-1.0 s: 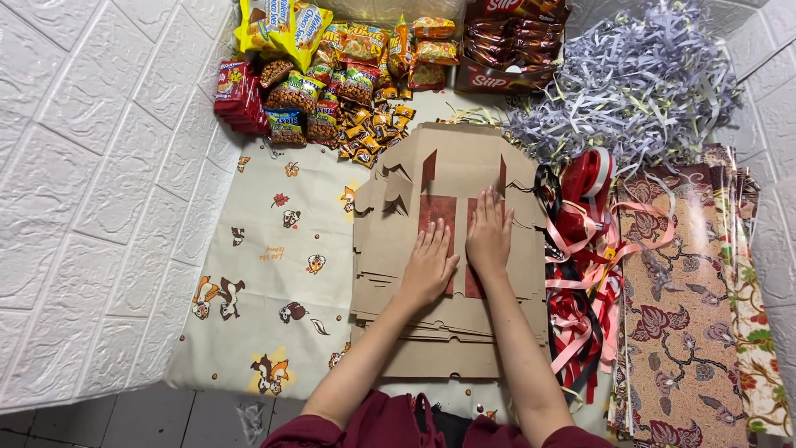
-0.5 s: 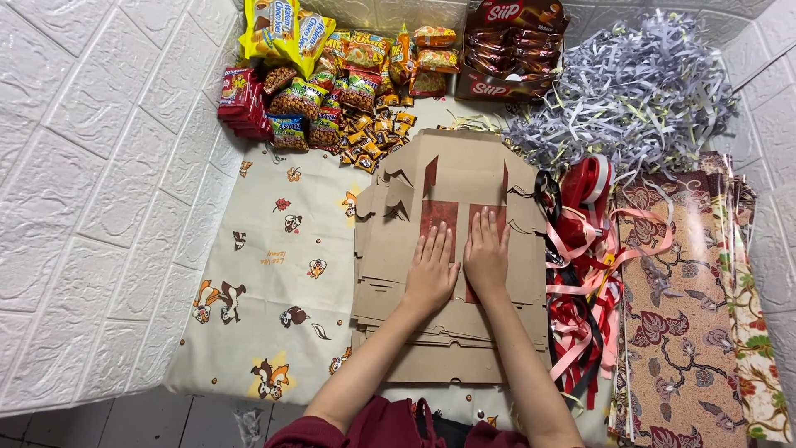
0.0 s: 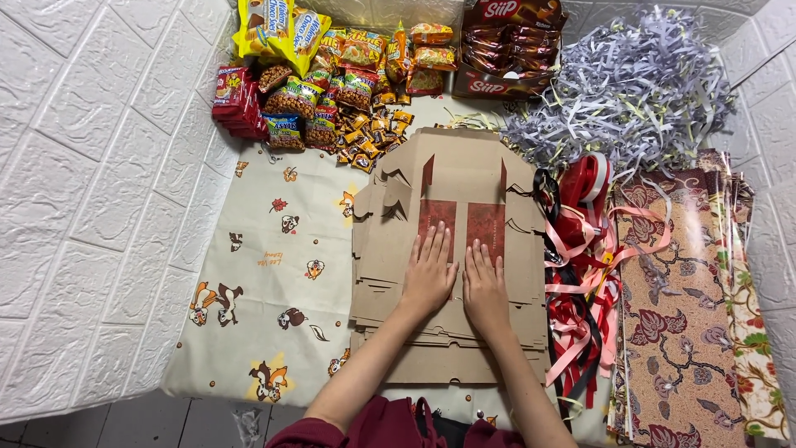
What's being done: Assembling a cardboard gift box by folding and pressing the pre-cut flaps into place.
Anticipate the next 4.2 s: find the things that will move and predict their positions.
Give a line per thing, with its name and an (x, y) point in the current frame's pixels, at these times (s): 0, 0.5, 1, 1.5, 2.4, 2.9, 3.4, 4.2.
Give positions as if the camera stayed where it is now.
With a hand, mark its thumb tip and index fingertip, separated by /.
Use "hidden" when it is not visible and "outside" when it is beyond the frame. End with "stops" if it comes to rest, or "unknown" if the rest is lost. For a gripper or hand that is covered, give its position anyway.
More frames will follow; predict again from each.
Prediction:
brown cardboard box blank with red flaps: (463, 215) (466, 217) (491, 199) (468, 209) stops
left hand: (458, 265)/(450, 232) (440, 258)/(425, 234) (448, 253)/(440, 220) (443, 257)/(442, 230) (468, 250)/(450, 216) (467, 245)/(441, 205) (401, 230)/(400, 221) (409, 229)/(410, 227)
right hand: (465, 275)/(466, 250) (496, 275)/(507, 257) (518, 251)/(545, 221) (499, 262)/(502, 239) (469, 261)/(480, 237) (469, 261)/(470, 235) (468, 272)/(464, 261) (417, 261)/(420, 248)

